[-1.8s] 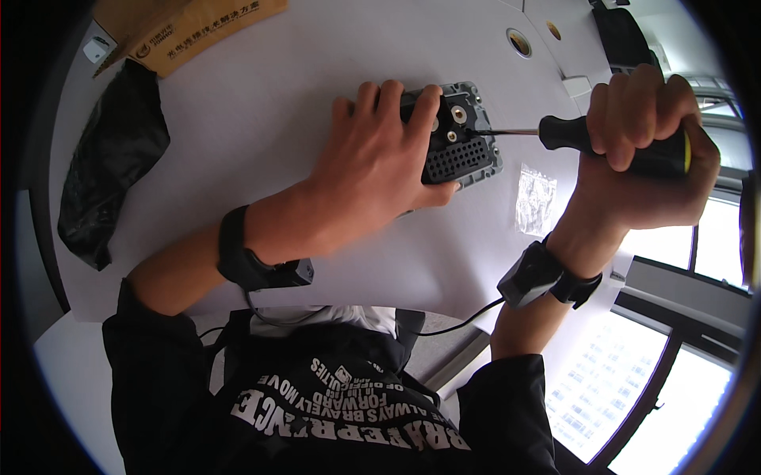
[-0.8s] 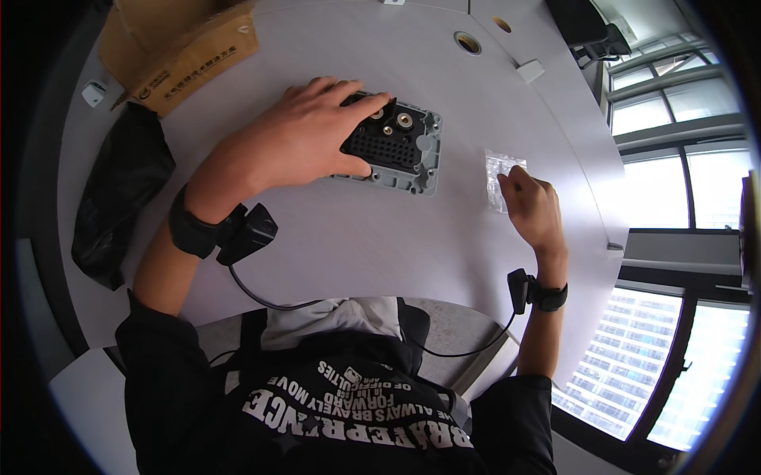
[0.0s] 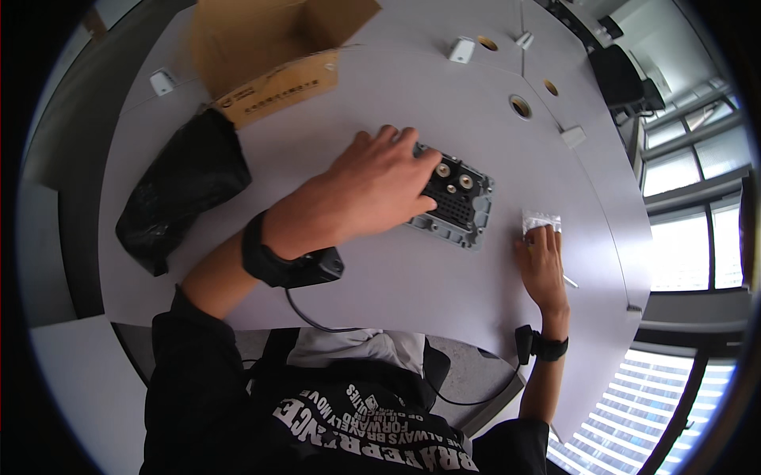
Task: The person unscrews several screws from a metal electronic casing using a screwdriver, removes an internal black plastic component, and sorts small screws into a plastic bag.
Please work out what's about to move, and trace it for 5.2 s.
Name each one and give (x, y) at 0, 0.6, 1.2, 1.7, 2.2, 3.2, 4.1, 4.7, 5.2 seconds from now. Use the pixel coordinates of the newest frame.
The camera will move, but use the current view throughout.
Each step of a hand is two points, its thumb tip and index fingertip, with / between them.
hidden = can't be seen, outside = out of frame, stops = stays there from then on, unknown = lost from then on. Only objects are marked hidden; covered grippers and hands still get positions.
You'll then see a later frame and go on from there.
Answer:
gray metal connector casing with green seal: (446, 196) (446, 196) (448, 195) (460, 192) (462, 185) (459, 183) (454, 171) stops
black perforated plastic insert: (447, 207) (447, 207) (448, 204) (452, 215) (444, 223) (427, 240) stops
left hand: (420, 203)/(424, 157) (425, 189)/(415, 133) (427, 185)/(396, 132) (431, 195)/(412, 111) (417, 196)/(417, 155) (416, 186)/(413, 151) (426, 152)/(416, 117) (428, 146)/(418, 112) (426, 144)/(422, 112)
right hand: (521, 245)/(529, 238) (517, 216)/(519, 201) (481, 190)/(480, 177) (486, 194)/(503, 163) (478, 210)/(506, 184) (480, 203)/(503, 181) (479, 180)/(500, 149) (476, 174)/(501, 137) (476, 175)/(503, 135)

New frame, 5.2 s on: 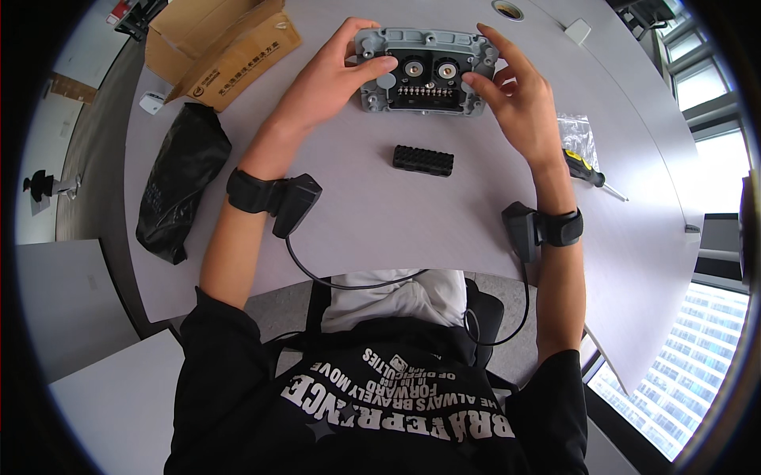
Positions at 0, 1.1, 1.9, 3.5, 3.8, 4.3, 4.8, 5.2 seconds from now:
gray metal connector casing with green seal: (426, 72) (414, 63) (430, 67) (437, 61) (434, 60) (431, 61) (430, 55) (445, 64)
bunch of small metal pins: (424, 91) (424, 75) (446, 82) (455, 76) hidden hidden hidden hidden
left hand: (394, 60)/(384, 33) (377, 40)/(394, 52) (411, 57)/(419, 51) (438, 74)/(420, 60) (437, 73)/(407, 58) (435, 78)/(403, 57) (427, 82)/(396, 55) (433, 101)/(406, 64)
right hand: (465, 79)/(481, 29) (455, 106)/(484, 71) (492, 74)/(490, 68) (498, 57)/(473, 53) (490, 57)/(465, 54) (491, 55)/(469, 54) (488, 56)/(462, 59) (495, 57)/(460, 53)

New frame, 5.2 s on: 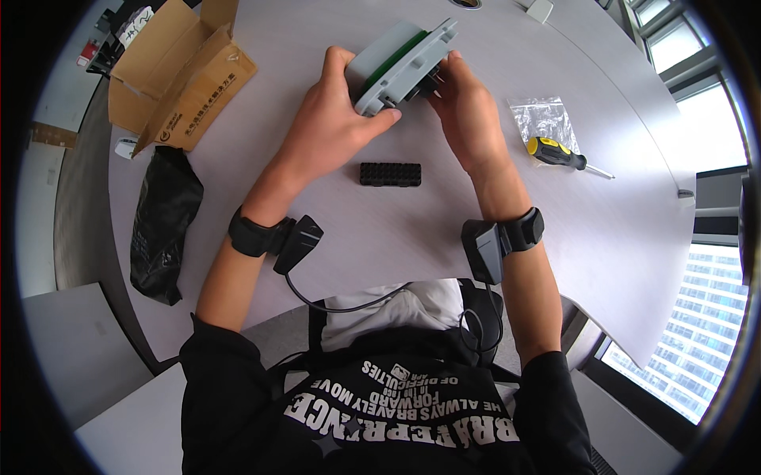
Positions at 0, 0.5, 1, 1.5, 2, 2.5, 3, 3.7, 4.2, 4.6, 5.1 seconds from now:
gray metal connector casing with green seal: (401, 69) (418, 77) (411, 85) (400, 83) (397, 95) (400, 119) (397, 125) stops
bunch of small metal pins: hidden hidden hidden (391, 54) (384, 68) (395, 91) (403, 98) (407, 100) (404, 99) (408, 100) (414, 96)
left hand: (393, 111)/(361, 76) (395, 116)/(373, 78) (373, 108)/(378, 76) (330, 112)/(358, 82) (326, 133)/(353, 99) (338, 84)/(349, 59) (370, 97)/(376, 84) (372, 90)/(380, 82) (368, 86)/(380, 81) (376, 85)/(378, 83) (381, 86)/(380, 81)
right hand: (453, 52)/(417, 54) (471, 54)/(442, 52) (466, 64)/(453, 56) (452, 82)/(449, 70) (456, 101)/(460, 92) (462, 115)/(462, 101) (464, 127)/(456, 102) (470, 129)/(461, 105) stops

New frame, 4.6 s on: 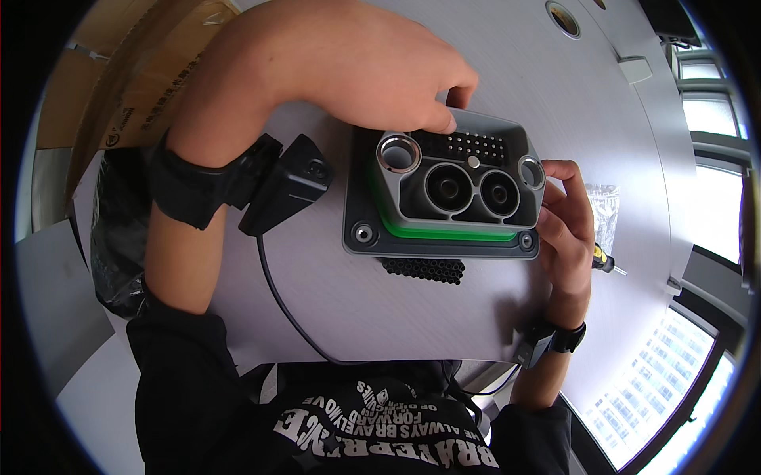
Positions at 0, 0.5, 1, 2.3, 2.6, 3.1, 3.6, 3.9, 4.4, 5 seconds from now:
bunch of small metal pins: (471, 147) (480, 146) (485, 147) (487, 146) (488, 148) (491, 149) hidden hidden hidden hidden
left hand: (439, 121)/(437, 107) (449, 130)/(441, 105) (451, 138)/(440, 112) (467, 122)/(426, 110) (467, 125)/(426, 110) (471, 138)/(430, 109) (469, 132)/(423, 114) (472, 125)/(428, 118) (484, 129)/(432, 117) (485, 142)/(422, 115)

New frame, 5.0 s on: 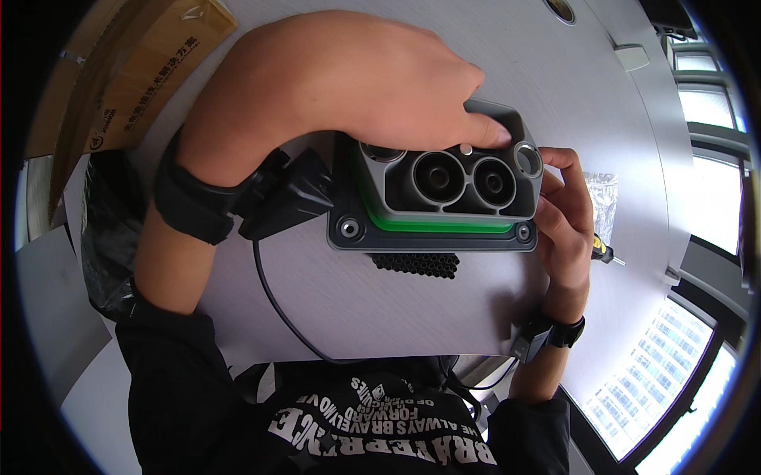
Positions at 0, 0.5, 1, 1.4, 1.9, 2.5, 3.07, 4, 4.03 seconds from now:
gray metal connector casing with green seal: (440, 176) (440, 176) (440, 174) (436, 169) (439, 152) (448, 128) (444, 52) (424, 20) (419, 20)
left hand: (479, 130)/(413, 103) (488, 131)/(425, 104) (481, 121)/(418, 100) (479, 104)/(412, 93) (354, 234)/(432, 98) (364, 175)/(420, 72) (394, 17)/outside outside/(350, 5) outside/(349, 7)
right hand: (527, 199)/(522, 155) (528, 197)/(524, 154) (526, 196)/(523, 151) (525, 192)/(521, 152) (521, 176)/(511, 144) (565, 159)/(529, 114) (546, 149)/(522, 114) (517, 176)/(505, 129) (516, 177)/(504, 131)

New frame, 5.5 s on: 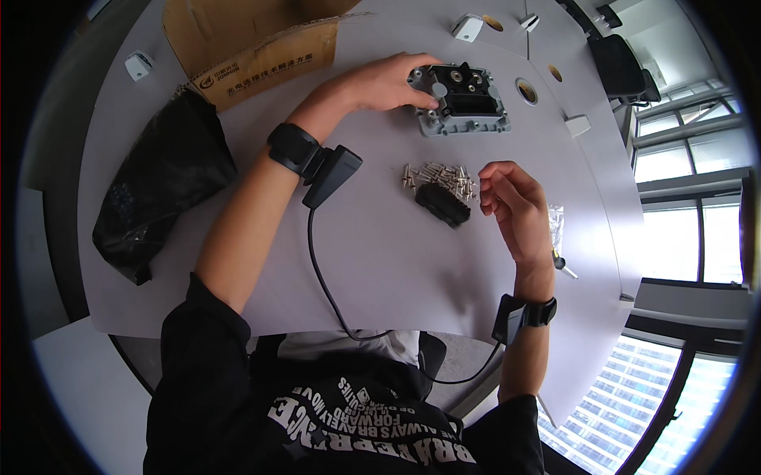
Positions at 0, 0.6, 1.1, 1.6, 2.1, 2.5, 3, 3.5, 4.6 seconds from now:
black perforated plastic insert: (442, 204) (437, 230) (502, 104) (469, 107) stops
left hand: (434, 105)/(445, 70) (433, 102)/(443, 64) (433, 104)/(445, 69) (435, 99)/(434, 64) (428, 101)/(433, 68) (427, 100)/(432, 66) (430, 100)/(434, 67) (433, 98)/(435, 64) (464, 100)/(439, 63)
right hand: (493, 177)/(480, 176) (443, 243)/(446, 214) (493, 116)/(501, 95) (487, 121)/(479, 101) (499, 135)/(477, 106) (495, 131)/(476, 105) (491, 117)/(484, 104) (488, 124)/(479, 108) (500, 110)/(494, 96)

